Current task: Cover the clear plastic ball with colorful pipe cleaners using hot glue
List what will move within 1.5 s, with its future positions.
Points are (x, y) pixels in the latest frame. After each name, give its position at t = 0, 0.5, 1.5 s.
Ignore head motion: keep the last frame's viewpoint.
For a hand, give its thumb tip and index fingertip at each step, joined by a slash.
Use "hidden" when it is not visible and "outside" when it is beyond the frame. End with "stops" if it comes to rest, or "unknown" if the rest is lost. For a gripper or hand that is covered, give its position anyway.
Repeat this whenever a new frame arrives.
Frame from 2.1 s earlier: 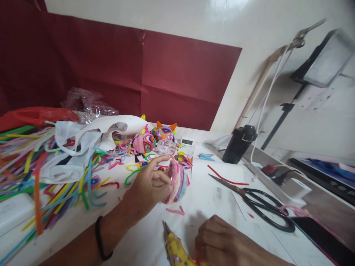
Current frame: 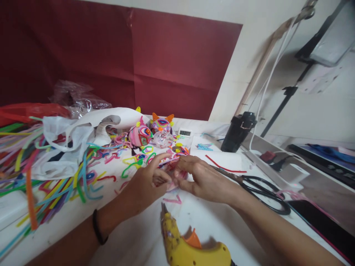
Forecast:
left hand: (170, 186)/(170, 157) (167, 178)/(168, 159) (166, 184)/(171, 153)

